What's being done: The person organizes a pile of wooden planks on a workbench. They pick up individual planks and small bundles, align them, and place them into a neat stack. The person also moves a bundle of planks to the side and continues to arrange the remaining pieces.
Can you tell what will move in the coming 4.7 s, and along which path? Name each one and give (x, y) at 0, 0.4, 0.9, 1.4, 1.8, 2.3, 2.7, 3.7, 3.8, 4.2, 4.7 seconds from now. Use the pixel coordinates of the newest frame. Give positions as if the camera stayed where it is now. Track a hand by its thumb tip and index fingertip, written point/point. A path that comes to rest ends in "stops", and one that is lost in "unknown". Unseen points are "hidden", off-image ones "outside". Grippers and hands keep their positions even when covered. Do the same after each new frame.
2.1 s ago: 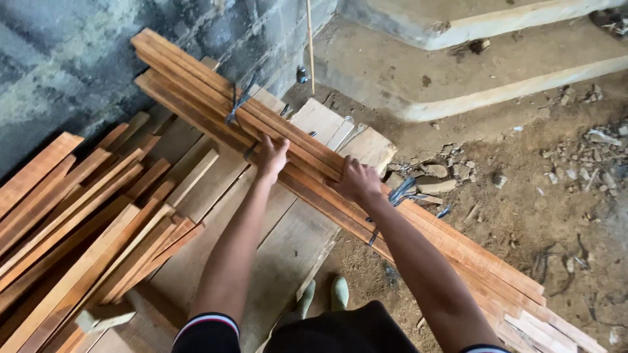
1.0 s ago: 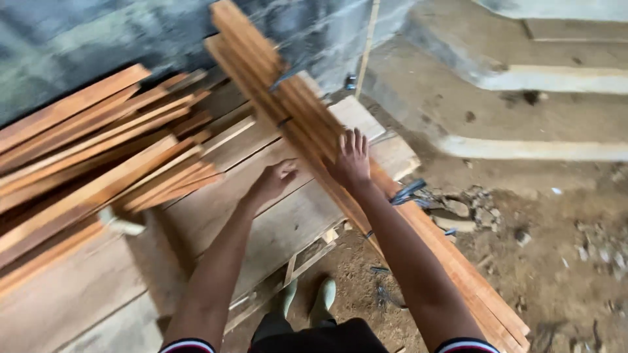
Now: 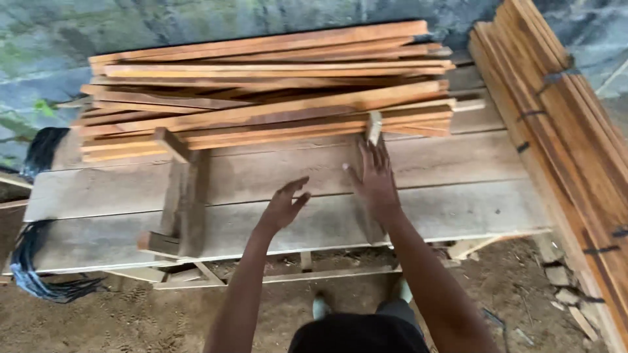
thin orange wooden plank: (270, 126) (270, 126) (270, 126) (270, 126) (270, 126) (251, 126) (243, 107) (257, 156) (259, 155) (262, 156) (276, 160)
left hand: (310, 194)/(309, 177) (266, 193)/(263, 177) (267, 155)/(266, 147) (227, 142)/(222, 125) (217, 141)/(212, 126) (213, 136)/(208, 125) (203, 117)/(188, 98) (223, 165)/(213, 155) (225, 164)/(214, 154) (226, 168)/(219, 153) (272, 156)/(266, 157)
right hand: (343, 168)/(359, 141) (307, 171)/(320, 151) (314, 130)/(324, 115) (316, 131)/(319, 118) (300, 125)/(312, 117) (299, 127)/(306, 114) (306, 106)/(314, 89) (305, 152)/(308, 139) (307, 152)/(311, 139) (305, 158)/(309, 141) (275, 158)/(281, 157)

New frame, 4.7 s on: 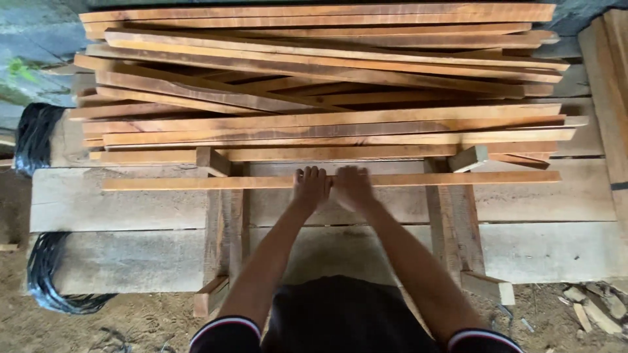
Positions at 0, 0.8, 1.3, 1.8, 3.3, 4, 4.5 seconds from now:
left hand: (330, 179)/(320, 178) (267, 170)/(257, 177) (270, 175)/(259, 184) (272, 175)/(265, 185) (272, 169)/(263, 171) (264, 131)/(247, 109) (259, 130)/(246, 111)
right hand: (335, 185)/(340, 181) (381, 168)/(391, 178) (376, 169)/(388, 187) (379, 172)/(390, 186) (380, 163)/(386, 169) (389, 125)/(398, 101) (396, 118)/(399, 106)

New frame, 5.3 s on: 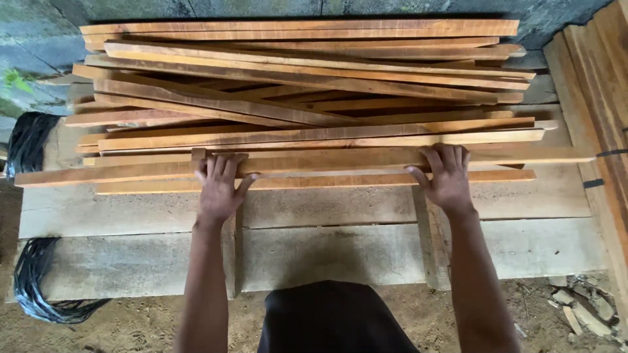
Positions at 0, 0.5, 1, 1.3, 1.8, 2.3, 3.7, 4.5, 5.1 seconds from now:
reddish wooden plank with a knot: (312, 161) (314, 183) stops
left hand: (258, 176)/(245, 159) (260, 195)/(257, 178) (267, 190)/(262, 176) (264, 188)/(260, 175) (261, 180)/(256, 171) (268, 188)/(260, 177) (250, 187)/(245, 171) (278, 172)/(267, 171) (269, 166)/(265, 166)
right hand: (408, 167)/(418, 147) (397, 186)/(404, 171) (392, 187)/(395, 171) (389, 182)/(394, 166) (395, 181)/(404, 167) (388, 184)/(396, 170) (382, 181)/(389, 165) (374, 187)/(387, 171) (377, 178)/(387, 168)

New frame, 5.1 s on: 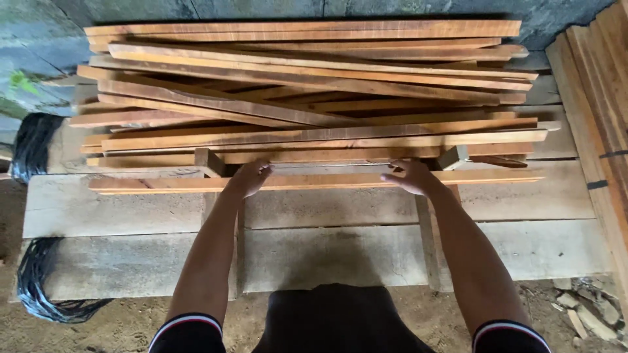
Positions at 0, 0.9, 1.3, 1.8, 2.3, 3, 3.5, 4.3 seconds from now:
pale long wooden plank: (324, 60) (324, 60) (324, 60) (324, 60) (324, 60) (314, 72) (302, 60) (307, 24)
left hand: (271, 168)/(267, 168) (263, 166)/(257, 151) (263, 166)/(257, 151) (258, 136)/(254, 136) (257, 86)/(255, 76) (266, 71)/(258, 61) (269, 61)/(249, 47) (270, 89)/(249, 79)
right hand: (379, 180)/(390, 169) (380, 161)/(391, 145) (381, 161)/(391, 145) (379, 139)/(389, 126) (381, 97)/(386, 83) (376, 82)/(386, 71) (382, 82)/(396, 73) (369, 96)/(383, 85)

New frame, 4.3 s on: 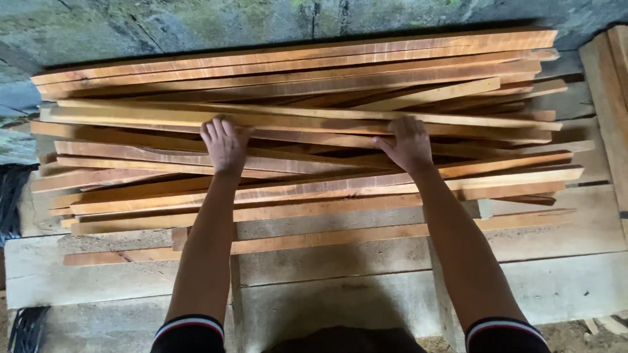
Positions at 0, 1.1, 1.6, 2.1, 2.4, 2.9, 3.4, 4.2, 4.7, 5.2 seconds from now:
tan and brown wooden plank: (294, 123) (286, 139) (275, 128) (271, 146) stops
orange plank with dark middle: (324, 185) (324, 185) (324, 185) (321, 179) (311, 154) (290, 118) stops
light wooden plank with dark knot: (330, 196) (330, 196) (330, 196) (330, 196) (330, 196) (327, 194) (335, 189) (329, 256) (325, 258) (326, 250)
left hand: (257, 130)/(230, 122) (246, 134)/(226, 126) (230, 132)/(221, 121) (254, 183)/(250, 172) (236, 166)/(236, 156) (261, 203)/(247, 191) (258, 202)/(244, 194) (242, 266)/(230, 245) (255, 272)/(248, 256) (264, 270)/(253, 242)
right hand: (374, 139)/(392, 128) (384, 137)/(396, 132) (397, 130)/(409, 120) (378, 184)/(386, 169) (364, 158)/(371, 136) (376, 187)/(390, 180) (395, 185)/(402, 182) (421, 266)/(437, 240) (407, 259)/(417, 245) (399, 251)/(409, 225)

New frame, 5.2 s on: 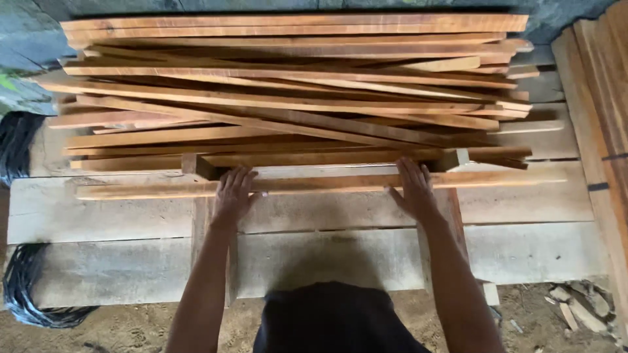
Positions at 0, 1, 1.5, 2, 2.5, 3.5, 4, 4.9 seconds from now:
left hand: (265, 193)/(256, 172) (254, 186)/(242, 171) (259, 189)/(245, 175) (279, 192)/(275, 171) (281, 197)/(276, 180) (289, 170)/(278, 178) (287, 171)/(276, 183) (285, 167)/(274, 177)
right hand: (388, 189)/(397, 162) (395, 188)/(402, 170) (387, 188)/(393, 169) (377, 190)/(383, 173) (377, 193)/(383, 177) (374, 196)/(382, 184) (371, 172)/(385, 180) (372, 165)/(387, 171)

